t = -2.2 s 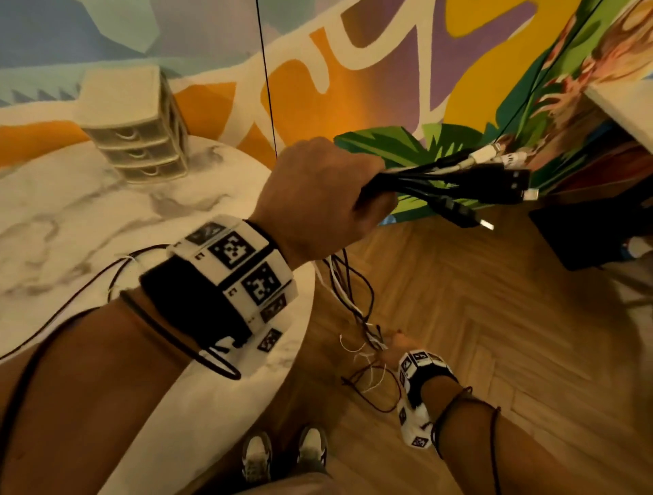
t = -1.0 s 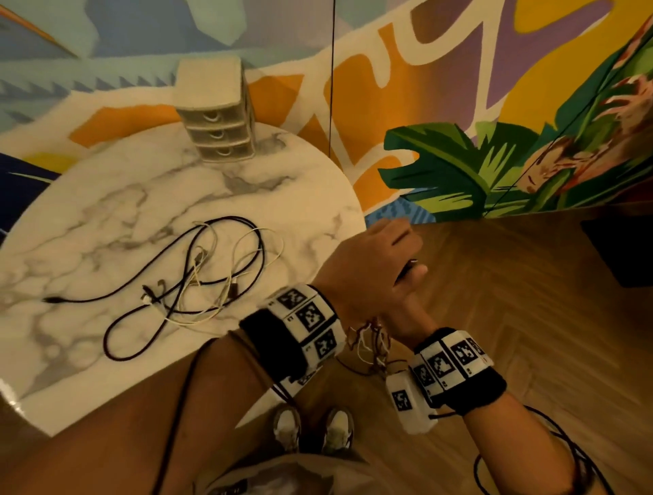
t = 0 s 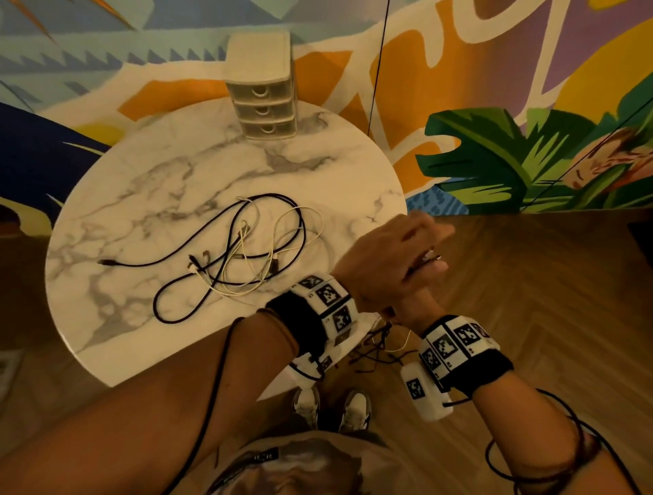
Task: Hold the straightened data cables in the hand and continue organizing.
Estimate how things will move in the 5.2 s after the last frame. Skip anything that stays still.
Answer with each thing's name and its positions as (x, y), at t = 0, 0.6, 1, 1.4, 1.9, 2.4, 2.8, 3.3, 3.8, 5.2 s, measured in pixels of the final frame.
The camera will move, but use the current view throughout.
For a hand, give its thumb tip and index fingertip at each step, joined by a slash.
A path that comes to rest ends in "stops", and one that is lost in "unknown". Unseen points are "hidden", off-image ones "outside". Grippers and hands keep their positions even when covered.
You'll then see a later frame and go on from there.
bundle of black and white cables: (420, 263) (377, 272) (323, 273) (341, 268) (361, 269) (368, 260) (425, 242) (398, 237) (457, 221) (399, 204)
thin white cable: (270, 260) (266, 270) (290, 256) (306, 245) (295, 220) (277, 232) (328, 263) (352, 208) (334, 253) (322, 239)
black cable with metal plugs: (225, 260) (225, 260) (225, 260) (225, 260) (225, 260) (225, 260) (225, 260) (225, 260) (225, 260) (241, 229)
left hand: (437, 257)/(443, 233) (218, 302)/(222, 298) (287, 279)/(290, 278) (268, 241)/(274, 239) (345, 252)/(353, 251) (347, 229)/(367, 223) (333, 310)/(332, 314) (320, 211)/(314, 224) (245, 266)/(246, 274) (261, 278)/(267, 284)
right hand: (376, 276)/(379, 297) (349, 275)/(329, 296) (295, 275)/(288, 292) (313, 268)/(306, 293) (325, 274)/(315, 288) (328, 248)/(312, 283) (373, 231)/(376, 264) (358, 220)/(340, 263) (414, 207)/(377, 223) (365, 203)/(341, 220)

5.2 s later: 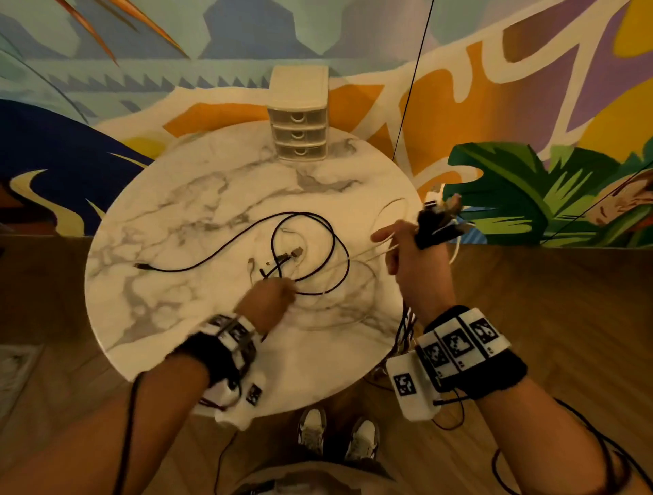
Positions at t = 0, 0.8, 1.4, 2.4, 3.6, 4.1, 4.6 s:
bundle of black and white cables: (434, 229) (500, 220) (577, 281) outside outside (580, 201) (620, 226)
thin white cable: (352, 257) (419, 232) (495, 296) (584, 329) outside hidden hidden
black cable with metal plugs: (273, 243) (243, 226) (239, 231) stops
left hand: (290, 290)/(296, 297) (266, 240)/(273, 262) (487, 337)/(486, 311) (599, 347)/(592, 350) outside (646, 193)/(580, 203) outside/(638, 256)
right hand: (401, 225)/(376, 240) (465, 209)/(435, 219) (536, 271)/(508, 288) (618, 318)/(597, 345) (588, 287)/(577, 297) (523, 358)/(526, 376) (504, 385)/(513, 369)

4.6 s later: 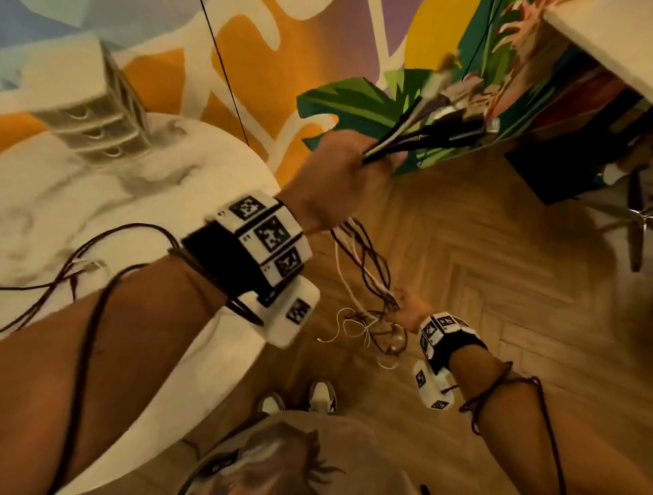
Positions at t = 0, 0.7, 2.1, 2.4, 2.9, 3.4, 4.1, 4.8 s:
bundle of black and white cables: (398, 143) (387, 213) (263, 227) (268, 248) (236, 271) (236, 273) (212, 254) (271, 213)
off-white cable: (114, 353) (114, 353) (114, 353) (114, 353) (196, 339) (185, 356) (173, 315) (226, 313)
left hand: (399, 146)/(367, 177) (372, 261)/(364, 234) (257, 211)/(258, 184) (149, 329)/(141, 314) (186, 315)/(191, 314) (105, 333)/(102, 352) (166, 249)/(172, 258) (247, 336)/(251, 344)
right hand: (380, 315)/(388, 295) (342, 216)/(319, 233) (250, 243)/(255, 236) (242, 260)/(216, 267) (219, 288)/(206, 311) (217, 289)/(207, 313) (185, 267)/(176, 289) (231, 214)/(231, 249)

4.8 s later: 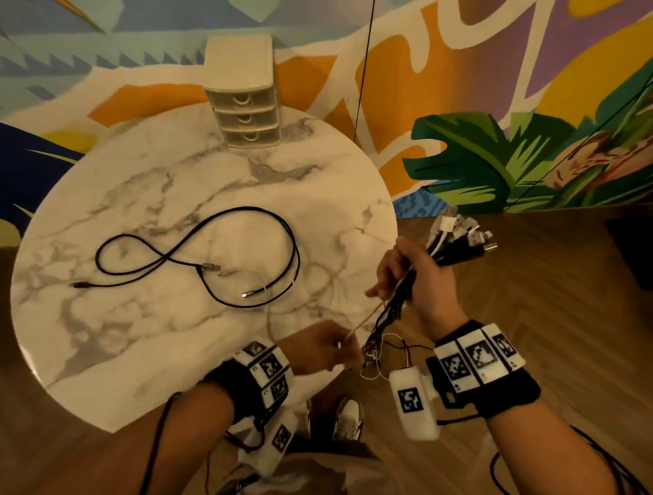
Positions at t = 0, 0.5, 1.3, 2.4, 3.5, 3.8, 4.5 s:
bundle of black and white cables: (449, 250) (487, 256) (462, 243) (512, 265) outside (622, 324) (571, 233)
off-white cable: (357, 327) (336, 199) (319, 247) (360, 218) (584, 379) outside hidden
black cable with metal plugs: (186, 239) (186, 239) (228, 191) (209, 218) stops
left hand: (362, 353)/(363, 361) (296, 203)/(287, 232) (252, 215)/(258, 226) (288, 187)/(296, 234) (421, 354)/(408, 351) (560, 383)/(568, 345) (608, 238)/(571, 261)
right hand: (398, 237)/(399, 274) (426, 236)/(391, 268) (426, 226)/(390, 261) (479, 243)/(455, 275) (603, 302)/(542, 318) (570, 289)/(535, 295) (468, 337)/(484, 360)

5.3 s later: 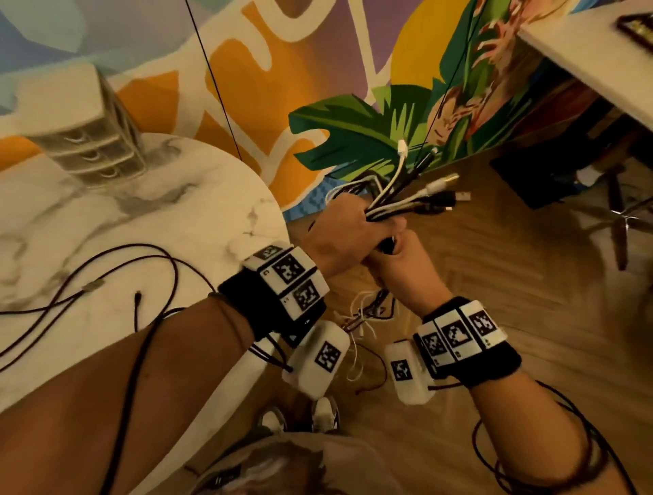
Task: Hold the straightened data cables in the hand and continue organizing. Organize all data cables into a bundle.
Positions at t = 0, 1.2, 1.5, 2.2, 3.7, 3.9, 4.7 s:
bundle of black and white cables: (386, 206) (348, 183) (348, 216) (348, 229) (314, 243) (286, 247) (268, 273)
left hand: (400, 218)/(386, 235) (362, 184)/(358, 196) (359, 223)/(355, 221) (357, 245)/(357, 241) (316, 228)/(321, 223) (297, 240)/(292, 210) (151, 335)/(153, 340)
right hand: (360, 251)/(373, 258) (358, 314)/(359, 286) (327, 260)/(322, 242) (333, 245)/(311, 230) unknown

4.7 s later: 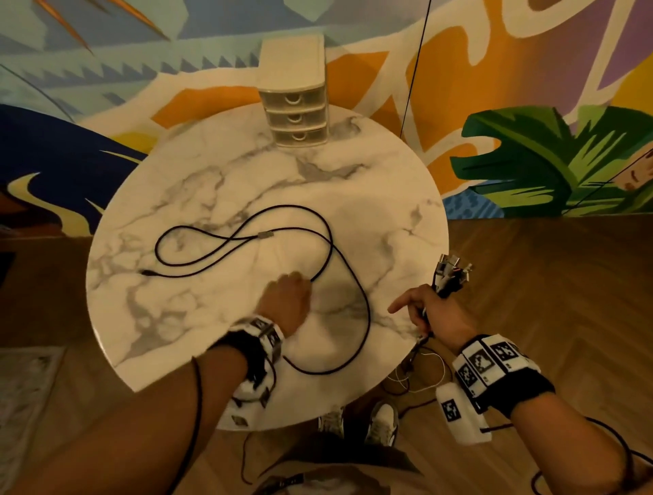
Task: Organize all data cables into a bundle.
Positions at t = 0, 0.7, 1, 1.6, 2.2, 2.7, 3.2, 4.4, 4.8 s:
bundle of black and white cables: (445, 286) (442, 275) (418, 253) (429, 240) (496, 220) (427, 258) (456, 231) outside outside
black cable with metal plugs: (245, 223) (253, 220) (281, 215) (292, 214) (296, 248) (320, 268) (322, 246) (552, 325) (594, 260)
left hand: (310, 297)/(305, 300) (280, 240)/(275, 237) (352, 219)/(352, 212) (409, 220)/(423, 203) (246, 238)/(250, 236) (288, 226)/(270, 228) (268, 262)/(266, 263) (430, 354)/(422, 334) (557, 287)/(552, 302)
right hand: (417, 287)/(393, 310) (414, 278)/(389, 298) (388, 246)/(364, 242) (381, 239)/(381, 242) (446, 199)/(447, 255) (378, 257)/(362, 301) (418, 221)/(392, 216) outside/(603, 252) outside/(636, 273)

